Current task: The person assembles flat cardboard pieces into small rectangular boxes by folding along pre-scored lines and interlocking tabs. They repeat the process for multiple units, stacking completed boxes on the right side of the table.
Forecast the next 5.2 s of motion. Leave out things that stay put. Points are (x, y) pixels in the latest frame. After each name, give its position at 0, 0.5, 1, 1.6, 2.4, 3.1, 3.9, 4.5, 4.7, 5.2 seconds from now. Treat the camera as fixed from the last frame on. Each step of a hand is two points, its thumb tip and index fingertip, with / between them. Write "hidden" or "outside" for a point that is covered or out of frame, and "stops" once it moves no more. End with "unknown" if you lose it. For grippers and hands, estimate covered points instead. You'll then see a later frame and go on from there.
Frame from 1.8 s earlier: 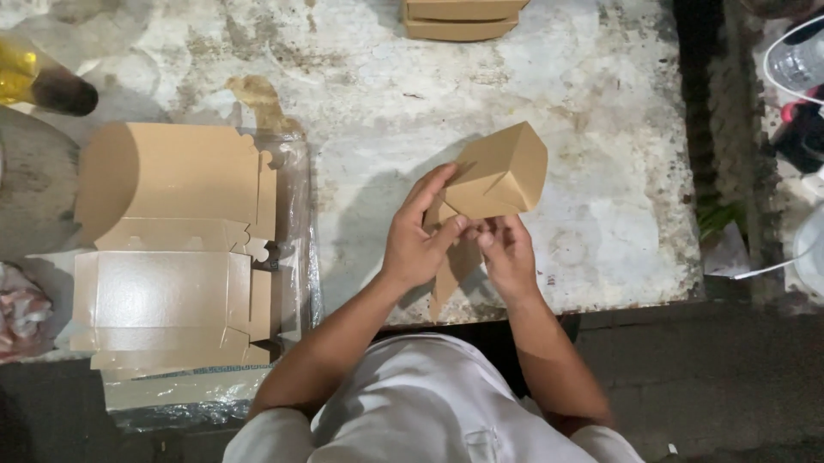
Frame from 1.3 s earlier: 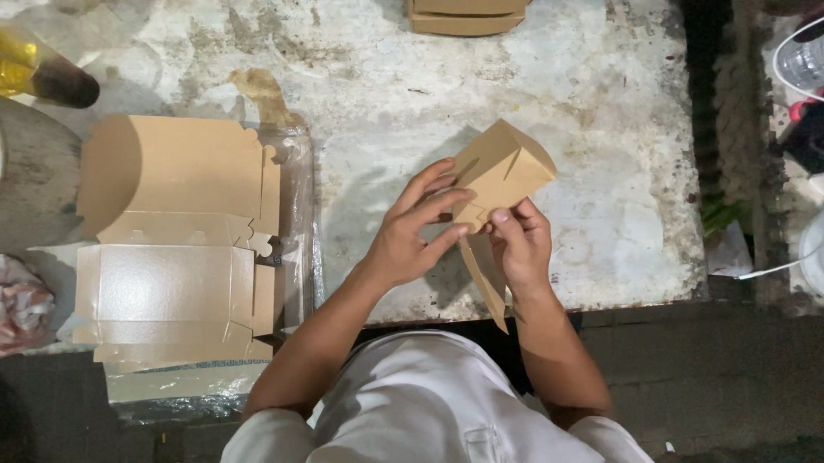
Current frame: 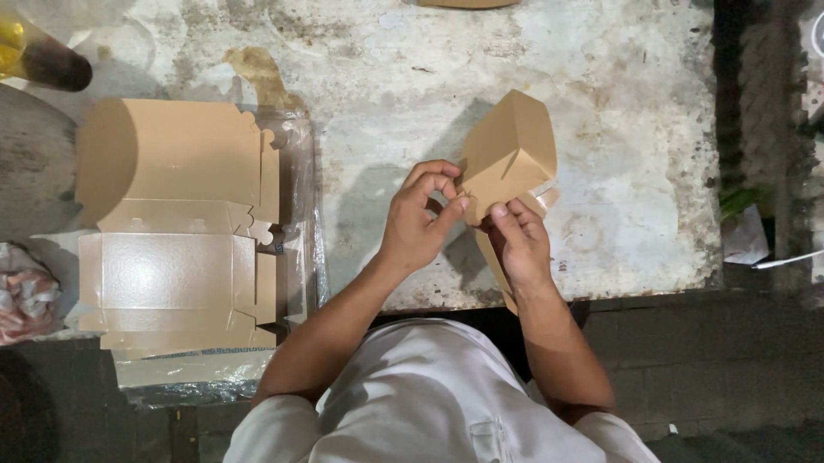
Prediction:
brown cardboard box: (507, 167) (507, 166) (509, 162) (506, 174) (461, 171) (453, 159) (432, 155) (431, 155) (426, 155) (411, 158)
left hand: (465, 196)/(453, 200) (469, 193)/(451, 197) (479, 205)/(462, 204) (477, 210)/(478, 173) (389, 177)/(367, 138) (419, 203)/(417, 193) (480, 254)/(472, 242) (448, 250)/(454, 244) (446, 234)/(440, 228) (454, 221)/(457, 217)
right hand: (496, 201)/(491, 214) (492, 202)/(486, 213) (491, 214)/(489, 216) (499, 218)/(483, 192) (543, 194)/(550, 172) (495, 208)/(502, 191) (486, 238)/(471, 217) (469, 241)/(478, 237) (471, 243)/(475, 240) (466, 236)/(475, 231)

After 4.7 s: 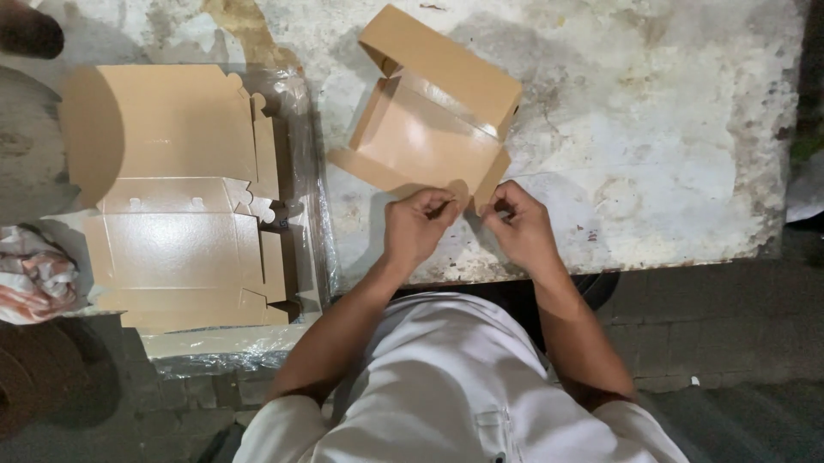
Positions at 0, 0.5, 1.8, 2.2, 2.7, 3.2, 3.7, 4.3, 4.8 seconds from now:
brown cardboard box: (435, 113) (417, 118) (414, 108) (423, 124) (461, 113) (492, 94) (569, 146) (497, 86) (501, 77)
left hand: (458, 203)/(452, 196) (467, 189)/(470, 184) (463, 188)/(472, 174) (468, 189)/(484, 172) (417, 181)/(405, 177) (428, 177)/(428, 163) (452, 188)/(447, 168) (452, 182)/(443, 183) (455, 182)/(444, 181)
right hand: (487, 211)/(491, 208) (481, 204)/(491, 198) (469, 198)/(473, 190) (490, 193)/(499, 185) (535, 159)/(551, 148) (458, 203)/(463, 201) (478, 186)/(474, 191) (475, 179)/(476, 182) (470, 184)/(467, 180)

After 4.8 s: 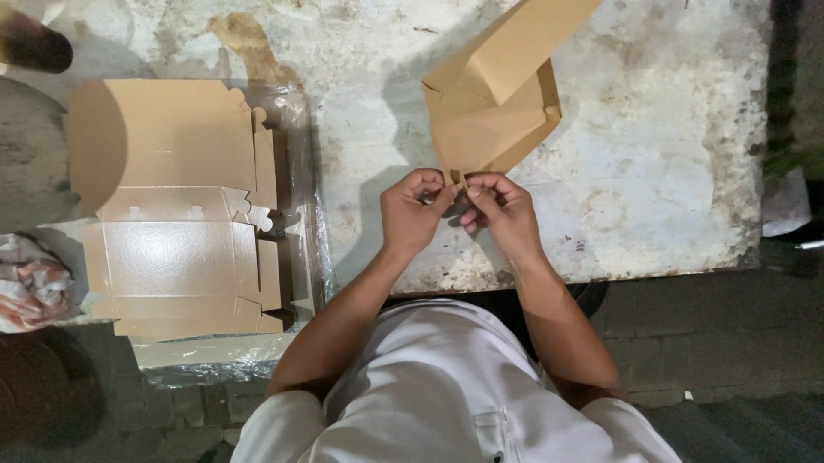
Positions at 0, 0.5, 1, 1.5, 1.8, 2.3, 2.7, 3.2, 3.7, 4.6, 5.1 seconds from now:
brown cardboard box: (500, 87) (529, 103) (511, 109) (484, 104) (485, 111) (483, 133) (482, 132) (477, 128) (474, 140) (457, 152) (443, 164)
left hand: (456, 186)/(445, 185) (454, 191)/(449, 190) (448, 192)/(446, 192) (450, 186)/(433, 184) (434, 186)/(423, 184) (403, 184)/(403, 182) (407, 183)/(400, 179) (412, 176)/(391, 155) (400, 208)/(414, 200) (408, 179)/(365, 131) (434, 205)/(370, 147)
right hand: (470, 189)/(467, 186) (462, 197)/(462, 186) (455, 203)/(449, 187) (444, 227)/(436, 189) (450, 223)/(442, 190) (527, 202)/(532, 188) (528, 186)/(563, 152) (582, 201)/(696, 134) (534, 131)/(536, 84) (523, 178)/(536, 134) (487, 208)/(498, 171)

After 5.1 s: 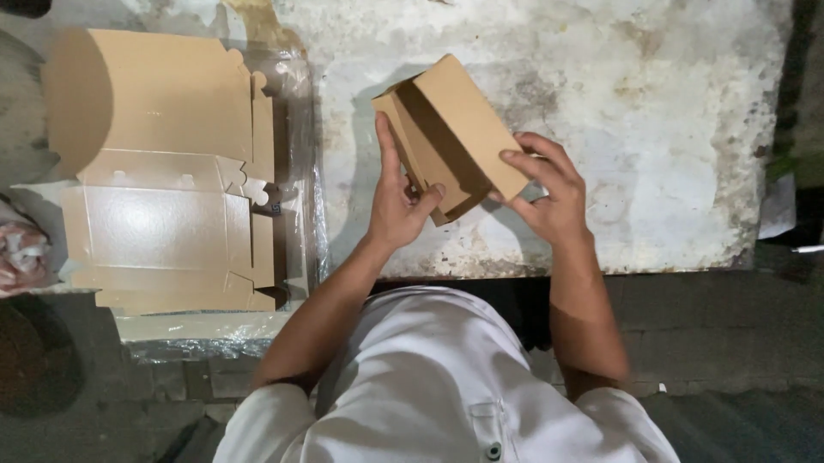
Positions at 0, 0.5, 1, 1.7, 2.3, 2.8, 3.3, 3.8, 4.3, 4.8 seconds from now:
brown cardboard box: (448, 139) (439, 144) (448, 125) (480, 140) outside outside outside stops
flat brown cardboard box blank: (154, 174) (154, 174) (154, 174) (154, 174) (154, 174) (154, 174) (154, 174) (156, 189) (138, 204) (503, 188)
left hand: (435, 181)/(373, 115) (449, 194)/(386, 115) (463, 202)/(423, 113) (451, 180)/(479, 168) (345, 0)/outside outside (308, 24)/outside (285, 166)/(245, 152) (210, 176)/(203, 159) (437, 195)/(438, 193)
right hand: (490, 187)/(505, 149) (473, 208)/(459, 182) (479, 187)/(460, 168) (547, 201)/(580, 131) (482, 135)/(487, 113) (478, 129)/(473, 125) (477, 135)/(474, 133) (461, 147)/(458, 143) (456, 149)/(454, 145) (650, 126)/(573, 147)

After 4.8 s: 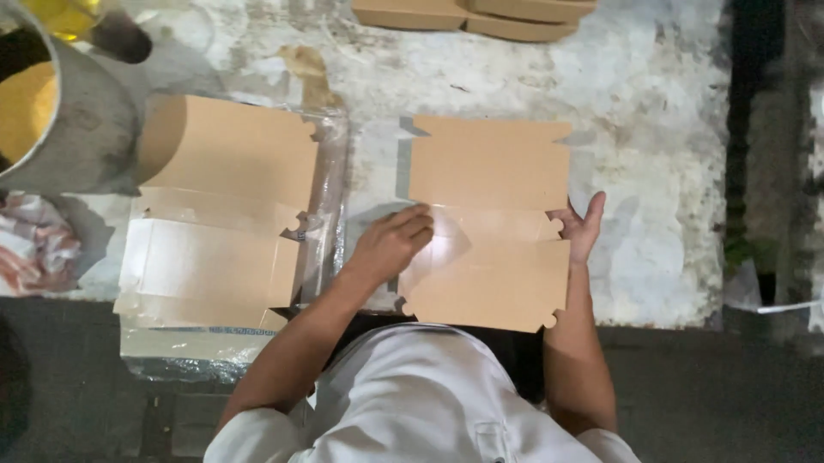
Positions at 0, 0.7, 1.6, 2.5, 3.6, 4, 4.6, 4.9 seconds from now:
flat brown cardboard box blank: (487, 224) (498, 194) (508, 188) (487, 187) (467, 185) (463, 190) (466, 194) (471, 190)
left hand: (430, 233)/(431, 233) (420, 235)/(394, 204) (445, 233)/(452, 222) (445, 253)/(445, 235) (436, 264)/(448, 239) (435, 268)/(447, 242) (430, 268)/(434, 228) (427, 239)/(399, 200)
right hand: (606, 188)/(546, 202) (568, 221)/(595, 199) (548, 278)/(573, 256) (552, 276)/(571, 254) (493, 270)/(498, 244) (498, 273)/(492, 244) (497, 264)/(501, 230) (517, 245)/(551, 216)

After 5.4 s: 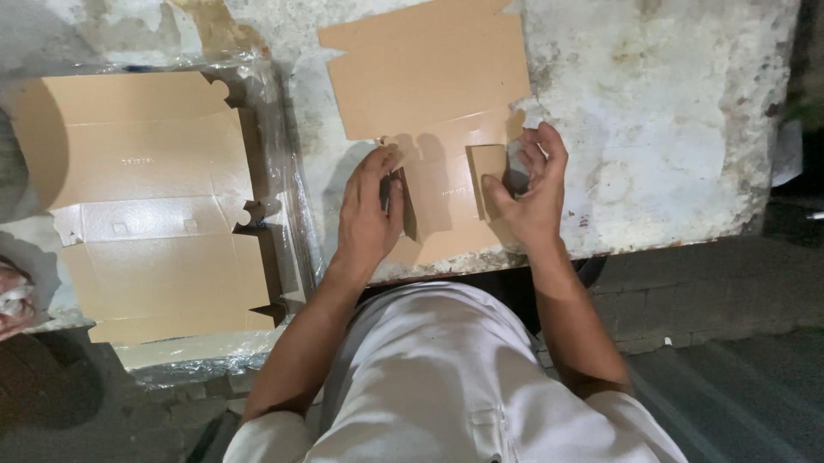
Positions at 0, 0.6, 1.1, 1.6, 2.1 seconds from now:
flat brown cardboard box blank: (438, 131) (434, 126) (445, 125) (448, 173) (449, 172)
left hand: (398, 181)/(388, 151) (381, 172)/(378, 146) (368, 120)/(331, 99) (370, 143)/(368, 111) (399, 143)/(400, 116)
right hand: (486, 178)/(544, 125) (490, 167)/(505, 103) (529, 106)/(560, 69) (514, 154)/(548, 109) (524, 155)/(566, 114)

